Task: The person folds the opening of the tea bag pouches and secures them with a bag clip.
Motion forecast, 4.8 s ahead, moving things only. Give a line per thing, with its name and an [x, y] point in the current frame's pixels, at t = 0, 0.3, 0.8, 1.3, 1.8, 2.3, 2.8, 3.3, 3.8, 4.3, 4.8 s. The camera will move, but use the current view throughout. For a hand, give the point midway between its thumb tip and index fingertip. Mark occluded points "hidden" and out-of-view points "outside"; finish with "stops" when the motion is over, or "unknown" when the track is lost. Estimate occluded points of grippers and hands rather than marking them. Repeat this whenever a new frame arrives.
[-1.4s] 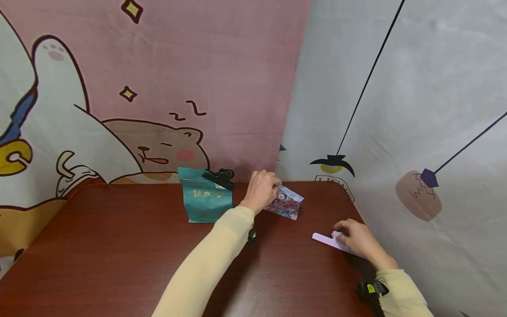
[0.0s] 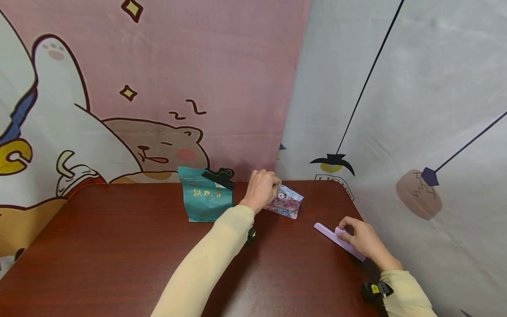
lilac plastic bag clip: [339, 240] [339, 239] [339, 239] [338, 237] [334, 236] [332, 236] [331, 236] [330, 234] [329, 230] [329, 227] [327, 220]
right hand: [345, 234] [343, 232] [343, 232] [340, 235] [339, 231] [338, 227] [337, 227] [337, 224] [338, 221] [338, 218] [337, 213]

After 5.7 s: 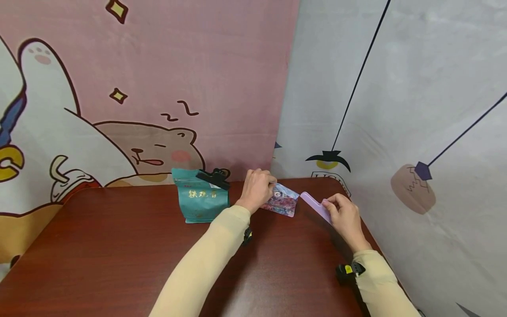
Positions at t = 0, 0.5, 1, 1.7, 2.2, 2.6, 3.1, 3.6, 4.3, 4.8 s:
lilac plastic bag clip: [321, 210] [318, 207] [316, 205] [313, 203] [310, 202] [306, 201] [303, 200] [299, 198] [296, 196] [296, 196]
right hand: [332, 204] [329, 201] [327, 199] [323, 197] [320, 196] [316, 196] [312, 194] [310, 193] stops

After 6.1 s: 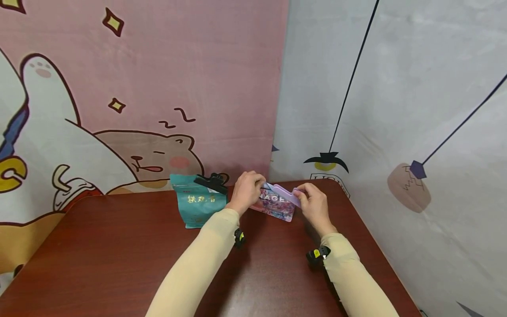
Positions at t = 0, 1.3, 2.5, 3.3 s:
lilac plastic bag clip: [290, 196] [284, 193] [278, 189] [277, 188]
right hand: [301, 192] [295, 188] [290, 184] [289, 183]

